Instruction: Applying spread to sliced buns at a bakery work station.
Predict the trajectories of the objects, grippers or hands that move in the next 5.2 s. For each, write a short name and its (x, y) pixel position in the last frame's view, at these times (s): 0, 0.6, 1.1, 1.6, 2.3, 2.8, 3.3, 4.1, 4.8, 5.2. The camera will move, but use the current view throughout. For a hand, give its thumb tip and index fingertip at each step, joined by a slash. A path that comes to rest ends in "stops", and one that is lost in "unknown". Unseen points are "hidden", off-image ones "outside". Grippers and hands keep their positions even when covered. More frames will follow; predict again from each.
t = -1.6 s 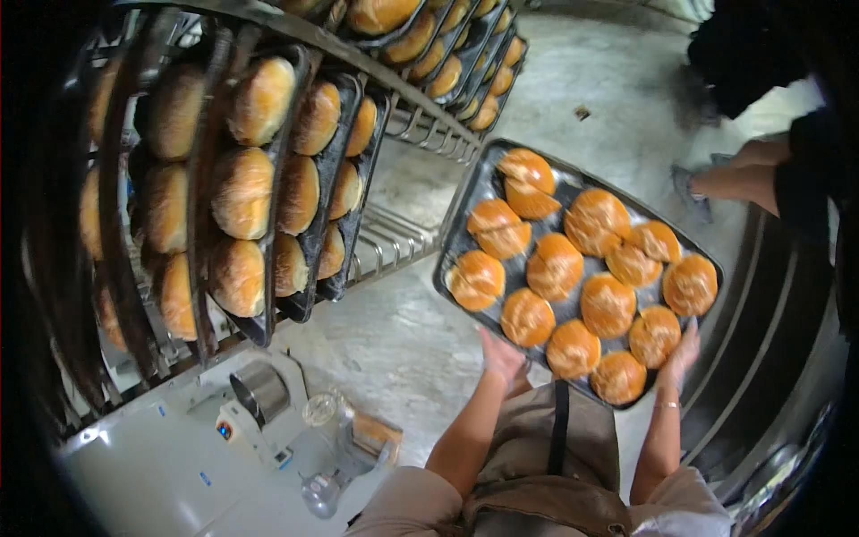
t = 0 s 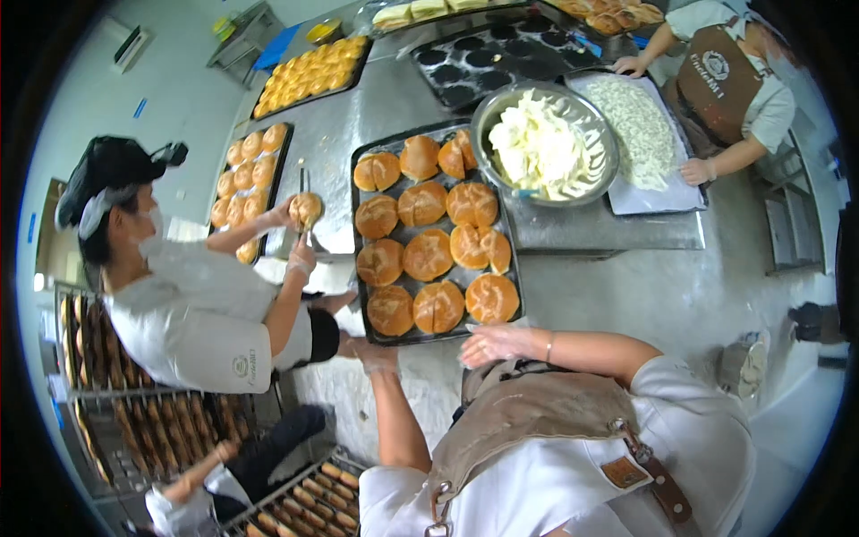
black baking tray of sliced buns: (432, 231) (414, 196) (404, 199) stops
blue-handled spatula: (523, 193) (523, 193) (523, 193) (523, 193) (523, 193) (540, 167) (568, 143) (613, 104) (624, 93) (612, 68)
sliced golden bun: (491, 298) (455, 252) (462, 265) (537, 118) (612, 117) (645, 119) (646, 122) (631, 106) (628, 82) (633, 92)
sliced golden bun: (479, 248) (454, 207) stops
sliced golden bun: (471, 204) (451, 168) stops
sliced golden bun: (438, 306) (406, 261) (403, 269) stops
left hand: (348, 329)/(372, 307) (365, 301)/(379, 300) (448, 247)/(444, 253) (539, 122)/(520, 106) (589, 107)/(579, 112) (531, 167)/(527, 168) (585, 145)/(581, 143) (594, 107)/(608, 92) (611, 102)/(618, 83) (604, 75)/(608, 62)
right hand: (470, 328)/(462, 350) (467, 227)/(473, 232) (474, 250)/(472, 252) (576, 72)/(554, 68) (627, 99)/(607, 92) (671, 114)/(648, 108) (666, 117)/(643, 109) (656, 99)/(633, 86) (650, 74)/(631, 63) (651, 96)/(635, 72)

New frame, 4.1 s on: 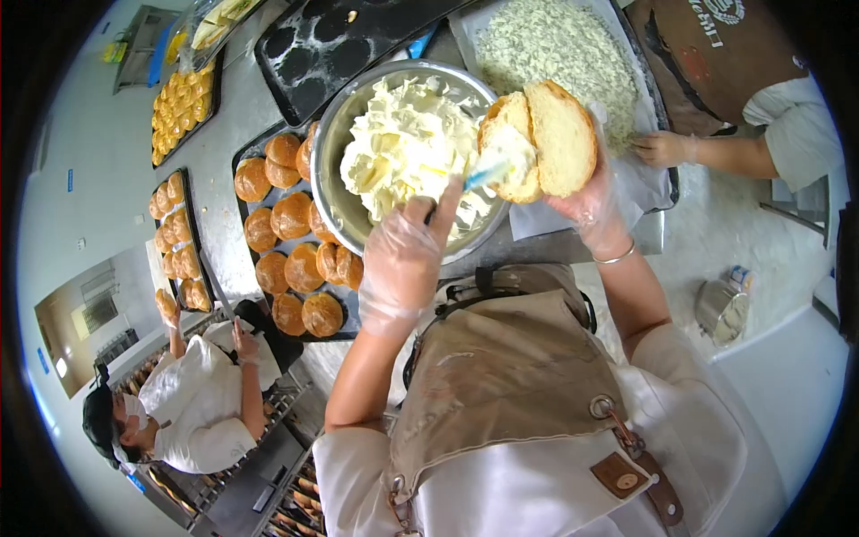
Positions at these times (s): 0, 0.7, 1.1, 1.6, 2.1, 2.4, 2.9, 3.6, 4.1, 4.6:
blue-handled spatula: (481, 177) (486, 183) (445, 149) (287, 262) (302, 297) (299, 285) (310, 291) (261, 332) (309, 230) (385, 108)
sliced golden bun: (538, 141) (502, 148) (509, 174) (559, 92) (593, 80) stops
sliced golden bun: (340, 264) (340, 264) (340, 264) (340, 264) (342, 280) (351, 280) (372, 288) (333, 306) (442, 232) (555, 164)
left hand: (421, 227)/(451, 184) (431, 251)/(453, 197) (409, 204)/(420, 160) (295, 297)/(287, 276) (317, 306)/(309, 295) (320, 290)/(304, 290) (332, 299)/(312, 295) (292, 343)/(288, 321) (326, 253)/(346, 236) (399, 119)/(414, 123)
right hand: (597, 122)/(547, 100) (548, 148)/(509, 102) (519, 239)/(512, 136) (555, 96)/(565, 68) (340, 321)/(333, 283) (339, 303)/(330, 271) (338, 313)/(337, 300) (299, 311)/(286, 296) (440, 307)/(440, 208) (602, 150)/(556, 122)

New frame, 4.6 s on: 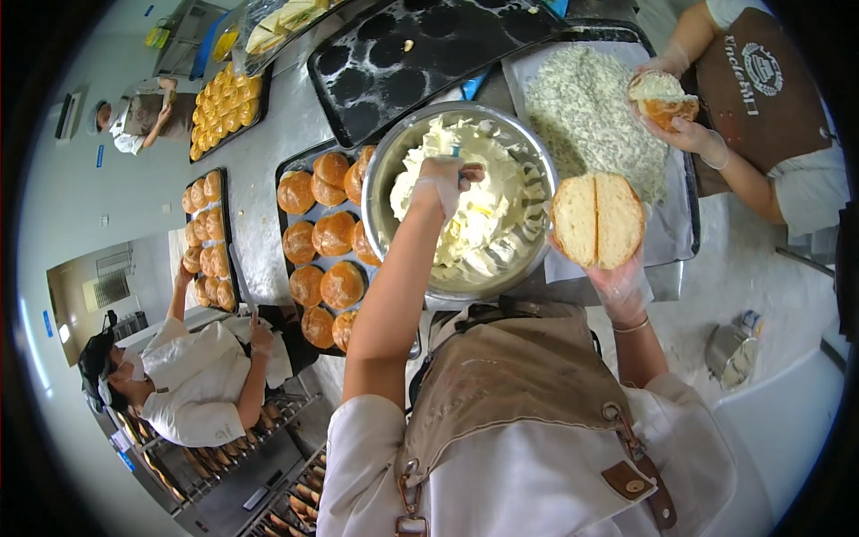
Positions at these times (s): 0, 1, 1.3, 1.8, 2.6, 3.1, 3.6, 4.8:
blue-handled spatula: (455, 150) (470, 317) (370, 261) (464, 354) (371, 247) (295, 331) (350, 323) (300, 367)
sliced golden bun: (597, 220) (519, 201) (508, 248) (476, 215) (541, 204) (590, 152) stops
sliced golden bun: (364, 242) (364, 242) (364, 242) (364, 242) (364, 242) (364, 242) (380, 267) (369, 300)
left hand: (465, 162)/(477, 167) (422, 347)/(441, 321) (373, 305)/(371, 268) (423, 388)/(439, 359) (364, 293)/(360, 257) (303, 356)/(299, 338) (371, 322)/(365, 310) (319, 366)/(299, 349)
right hand: (639, 214)/(604, 187) (518, 247)/(530, 175) (508, 333)/(501, 221) (456, 320)/(460, 219) (580, 204)/(541, 179) (560, 171)/(565, 141) (331, 300)/(326, 274) (335, 309)/(323, 320)

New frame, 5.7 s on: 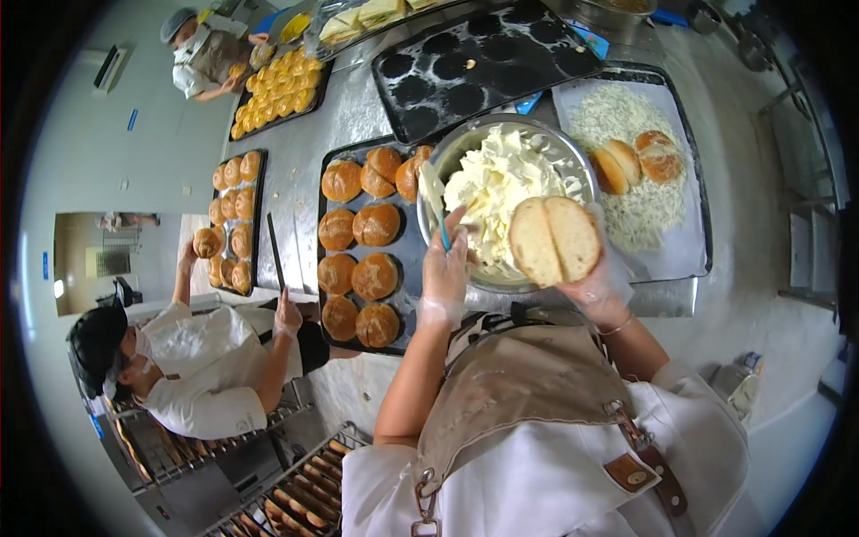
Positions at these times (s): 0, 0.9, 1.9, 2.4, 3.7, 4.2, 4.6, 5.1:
blue-handled spatula: (440, 219) (529, 135) (561, 224) (543, 162) (547, 197) (494, 134) (424, 182) (323, 298)
sliced golden bun: (554, 240) (617, 195) (587, 183) (561, 182) (544, 200) (555, 209) (667, 196) (650, 210)
left hand: (463, 229)/(457, 205) (535, 145)/(541, 154) (494, 253)/(534, 220) (514, 221)/(527, 168) (492, 209)/(513, 186) (460, 153)/(476, 135) (419, 211)/(420, 194) (341, 310)/(336, 298)
right hand: (605, 240)/(559, 210) (665, 177)/(639, 155) (622, 198)/(623, 147) (624, 149)/(579, 137) (605, 191)/(580, 151) (618, 178)/(593, 165) (678, 183)/(693, 176) (611, 210)/(629, 184)

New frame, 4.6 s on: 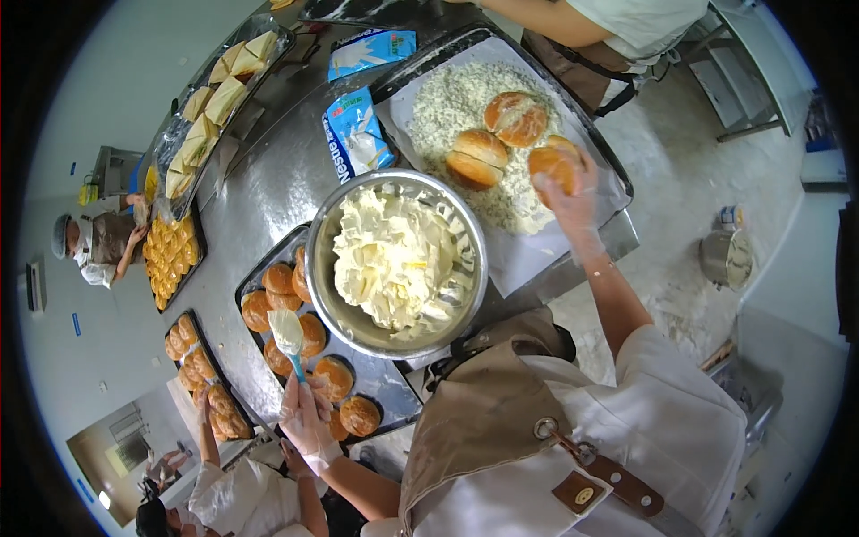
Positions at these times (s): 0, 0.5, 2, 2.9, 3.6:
blue-handled spatula: (293, 354) (294, 455) (309, 451) (358, 369) (349, 335)
sliced golden bun: (556, 166) (543, 198) (537, 187) stops
sliced golden bun: (358, 415) (358, 415) (348, 387) (498, 294) (504, 291)
left hand: (303, 384)/(296, 365) (310, 460)/(304, 449) (330, 451)/(313, 415) (376, 390)/(373, 374) (358, 346)/(365, 338)
right hand: (547, 172)/(564, 147) (478, 263)/(481, 229) (335, 420)/(327, 363) (524, 313)/(491, 261) (522, 301)/(473, 287)

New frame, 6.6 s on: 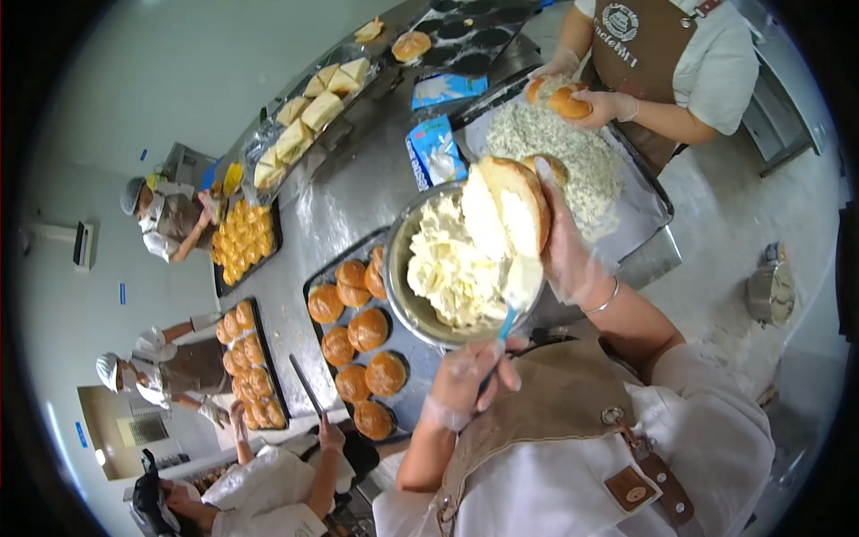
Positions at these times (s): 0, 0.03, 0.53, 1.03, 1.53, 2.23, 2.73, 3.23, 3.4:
blue-handled spatula: (511, 311) (506, 308) (517, 284) (443, 229) (413, 246) (372, 316) (360, 303) (357, 300) (352, 305)
sliced golden bun: (506, 209) (505, 203) (509, 190) (502, 242) (533, 248) (550, 163) (570, 147) (583, 161) (587, 169)
left hand: (492, 332)/(513, 331) (489, 338)/(509, 337) (482, 336)/(485, 297) (430, 283)/(427, 247) (407, 284)/(400, 256) (383, 345)/(369, 323) (387, 339)/(376, 325) (374, 327)/(348, 318) (363, 331)/(350, 321)
right hand: (546, 176)/(496, 165) (543, 167)/(491, 164) (514, 218)/(516, 153) (535, 210)/(497, 197) (550, 268)/(539, 209) (543, 146)/(546, 140) (573, 127)/(564, 125) (610, 148)/(581, 138) (598, 146)/(582, 145)

